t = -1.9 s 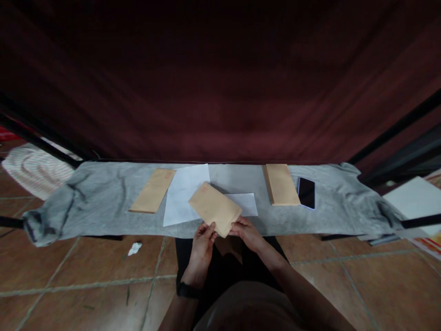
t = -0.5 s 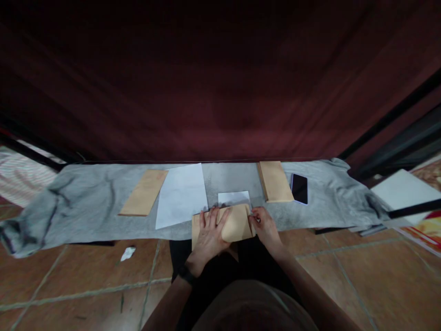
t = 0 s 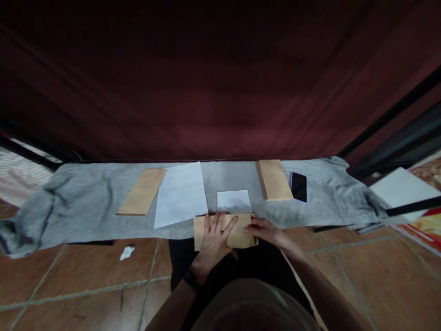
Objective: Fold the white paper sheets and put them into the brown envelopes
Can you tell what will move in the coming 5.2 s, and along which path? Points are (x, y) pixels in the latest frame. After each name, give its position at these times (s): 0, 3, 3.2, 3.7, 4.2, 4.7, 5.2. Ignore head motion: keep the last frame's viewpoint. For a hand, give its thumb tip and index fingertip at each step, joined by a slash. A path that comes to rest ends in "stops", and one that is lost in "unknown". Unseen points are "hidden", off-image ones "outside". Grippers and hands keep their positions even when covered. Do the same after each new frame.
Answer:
brown envelope: (225, 231) (221, 241) (209, 231) (197, 228) (196, 228) (198, 230) (200, 231)
folded white paper: (234, 201) (234, 201) (234, 201) (232, 202) (241, 195) (240, 213) (243, 217)
left hand: (232, 245)/(235, 218) (213, 251)/(224, 228) (203, 242)/(208, 219) (196, 238)/(191, 218) (196, 238)/(190, 217) (198, 239)/(193, 218) (200, 239)/(194, 217)
right hand: (244, 230)/(242, 232) (238, 240)/(228, 234) (244, 222)/(238, 210) (241, 203)/(247, 198) (255, 197)/(259, 200) (253, 208)/(255, 213) (253, 211)/(258, 217)

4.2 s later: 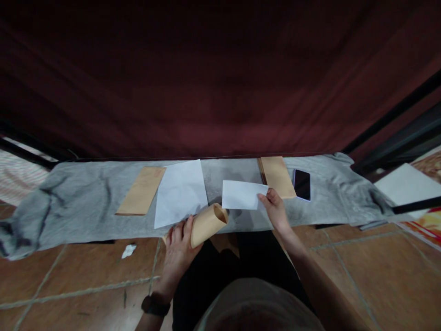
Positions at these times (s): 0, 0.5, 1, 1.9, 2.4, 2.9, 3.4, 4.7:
brown envelope: (198, 228) (199, 230) (202, 231) (220, 225) (222, 222) (230, 201) (228, 199) (235, 188)
folded white paper: (244, 195) (243, 214) (246, 217) (247, 210) (248, 206) (257, 197) (258, 198) hidden
left hand: (198, 238)/(191, 217) (200, 239)/(194, 218) (202, 239)/(195, 217) (219, 234)/(218, 210) (221, 230)/(221, 208) (222, 222)/(211, 210) (241, 212)/(236, 212) (237, 213)/(236, 205)
right hand: (258, 196)/(261, 199) (256, 207)/(258, 212) (256, 210)/(261, 216) (243, 217)/(240, 224) (246, 212)/(243, 217) (253, 203)/(250, 207) (254, 204)/(253, 196) (249, 209)/(243, 201)

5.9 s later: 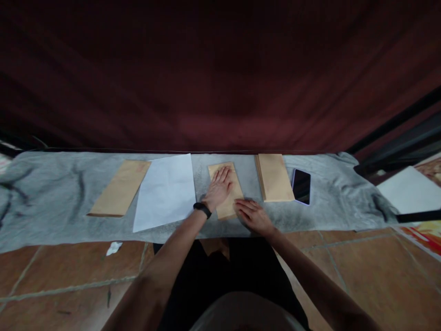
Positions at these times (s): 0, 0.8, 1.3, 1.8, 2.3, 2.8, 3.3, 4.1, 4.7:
left hand: (232, 185)/(234, 173) (238, 205)/(241, 192) (242, 235)/(244, 216) (243, 239)/(247, 215) (242, 239)/(247, 216) (239, 237)/(241, 221) (230, 239)/(235, 222) (224, 222)/(227, 214) (222, 219)/(225, 214)
right hand: (239, 213)/(233, 207) (244, 209)/(239, 208) (237, 205)/(230, 197) (223, 185)/(221, 174) (222, 194)/(217, 182) (227, 214)/(220, 204) (240, 232)/(233, 217) (240, 213)/(236, 213) (233, 225)/(227, 214)

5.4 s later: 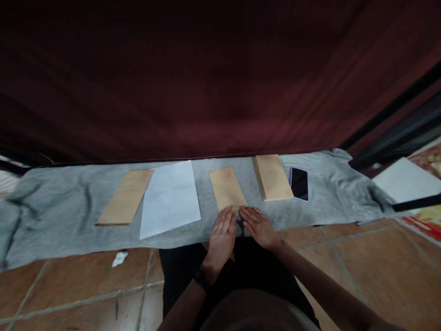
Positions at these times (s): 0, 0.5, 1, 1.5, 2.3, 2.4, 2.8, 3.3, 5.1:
left hand: (233, 228)/(235, 215) (242, 231)/(239, 214) (242, 231)/(239, 214) (242, 231)/(240, 214) (238, 230)/(239, 217) (236, 227)/(238, 214) (238, 199)/(236, 186) (237, 185)/(235, 176) (230, 208)/(223, 197)
right hand: (245, 224)/(237, 211) (230, 195)/(227, 183) (220, 182)/(218, 171) (216, 196)/(211, 185) (235, 226)/(229, 210) (239, 229)/(235, 211) stops

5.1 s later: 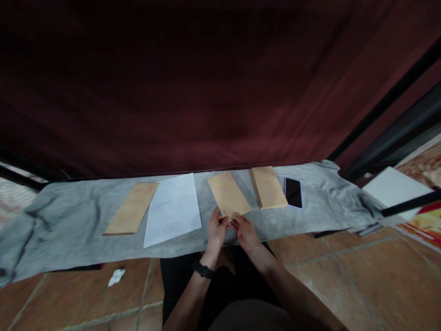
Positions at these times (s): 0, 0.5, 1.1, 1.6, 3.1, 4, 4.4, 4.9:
left hand: (229, 216)/(223, 206) (217, 220)/(215, 211) (225, 188)/(226, 179) (230, 195)/(234, 186) (234, 232)/(237, 221) (237, 223)/(240, 225) (235, 224)/(238, 226) (231, 254)/(232, 258)

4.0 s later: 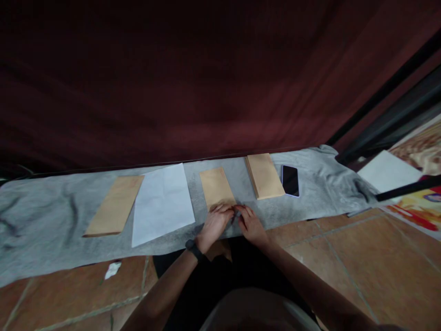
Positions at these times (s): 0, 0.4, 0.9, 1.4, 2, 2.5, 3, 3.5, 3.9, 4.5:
left hand: (232, 216)/(235, 217) (230, 217)/(233, 218) (227, 248)/(228, 252) (233, 226)/(229, 208) (234, 230)/(236, 211) (235, 231)/(234, 216) (233, 236)/(230, 220) (225, 238)/(223, 219) (217, 234)/(218, 219) (218, 232)/(218, 217)
right hand: (241, 220)/(233, 208) (239, 221)/(233, 208) (240, 220)/(232, 210) (226, 206)/(219, 196) (209, 185)/(206, 175) (213, 209)/(204, 205) (225, 222)/(218, 210) (233, 227)/(229, 209) (237, 220)/(233, 207) (235, 204)/(236, 204)

